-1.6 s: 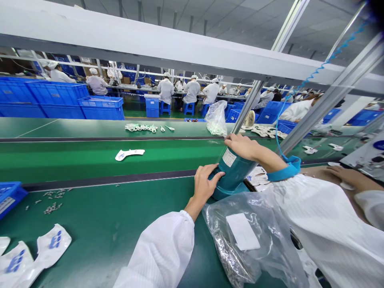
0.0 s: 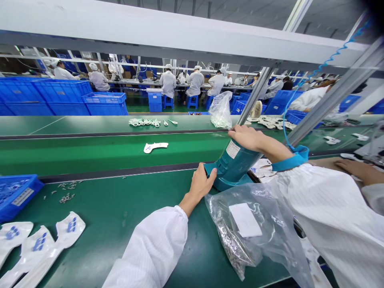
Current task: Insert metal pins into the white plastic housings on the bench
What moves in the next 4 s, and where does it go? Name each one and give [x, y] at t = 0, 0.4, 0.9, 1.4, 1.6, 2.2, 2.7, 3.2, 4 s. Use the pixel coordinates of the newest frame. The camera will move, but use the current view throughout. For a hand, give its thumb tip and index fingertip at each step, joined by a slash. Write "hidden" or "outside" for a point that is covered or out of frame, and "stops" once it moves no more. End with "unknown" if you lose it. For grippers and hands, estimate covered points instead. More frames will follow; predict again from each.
left hand: [215, 169]/[210, 168] [203, 162]/[210, 166] [214, 165]/[216, 162] [220, 171]/[217, 163] [223, 170]/[218, 160] [228, 166]/[224, 157] stops

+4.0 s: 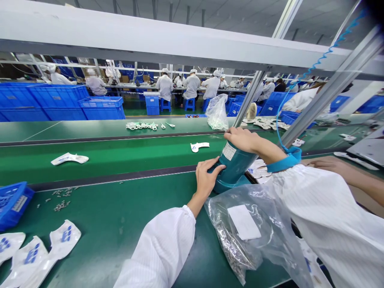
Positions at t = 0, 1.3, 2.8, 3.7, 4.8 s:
left hand: [225, 166]/[222, 158] [204, 155]/[214, 157] [225, 166]/[223, 158] [197, 157]/[207, 163] [223, 166]/[221, 160]

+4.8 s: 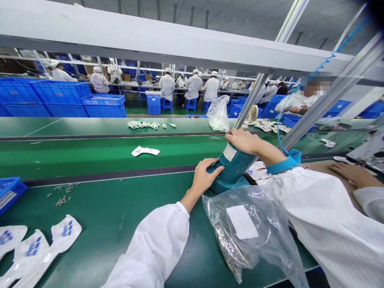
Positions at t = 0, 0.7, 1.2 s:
left hand: [223, 167]/[221, 160] [202, 161]/[213, 165] [202, 161]/[212, 164]

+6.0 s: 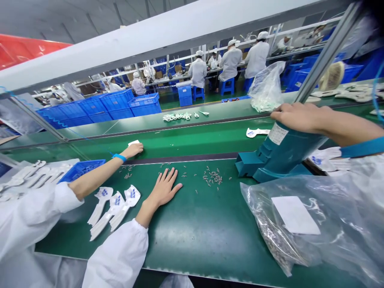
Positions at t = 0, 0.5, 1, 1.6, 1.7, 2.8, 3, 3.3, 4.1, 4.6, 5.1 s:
pile of small metal pins: [212, 177] [212, 177] [212, 177] [214, 175] [214, 174] [215, 176] [217, 177] [216, 176] [209, 176] [206, 173] [202, 175]
left hand: [181, 185]/[178, 170] [167, 174]/[160, 164] [173, 179]/[169, 166] [208, 196]/[211, 178] [213, 196]/[214, 177] [207, 183]/[209, 169] [216, 190]/[218, 172] [217, 186]/[218, 170] [207, 182]/[209, 170] [203, 176]/[204, 176] [185, 174]/[187, 169]

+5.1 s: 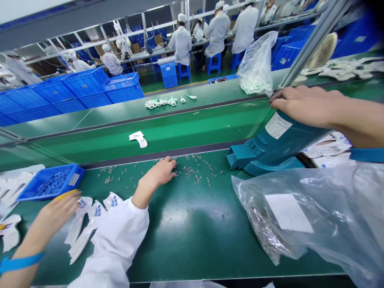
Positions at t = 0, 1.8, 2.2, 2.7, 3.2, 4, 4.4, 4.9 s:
pile of small metal pins: [192, 171] [195, 170] [195, 170] [195, 171] [193, 170] [181, 169] [177, 166] [174, 166]
left hand: [174, 173]/[175, 167] [153, 176]/[157, 171] [168, 175]/[167, 162] [190, 180]/[190, 163] [196, 179]/[194, 162] [223, 197]/[228, 176] [207, 193]/[216, 179] [191, 195]/[199, 177]

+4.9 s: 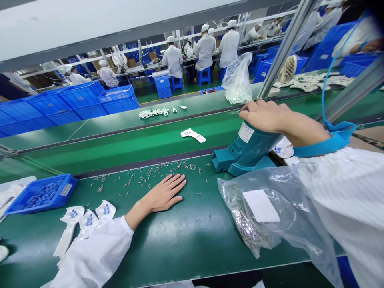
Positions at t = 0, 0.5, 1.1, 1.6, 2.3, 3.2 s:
left hand: [181, 198]/[188, 181] [167, 197]/[172, 179] [201, 205]/[207, 184] [184, 209]/[192, 188] [166, 196]/[164, 179] [155, 183]/[152, 169]

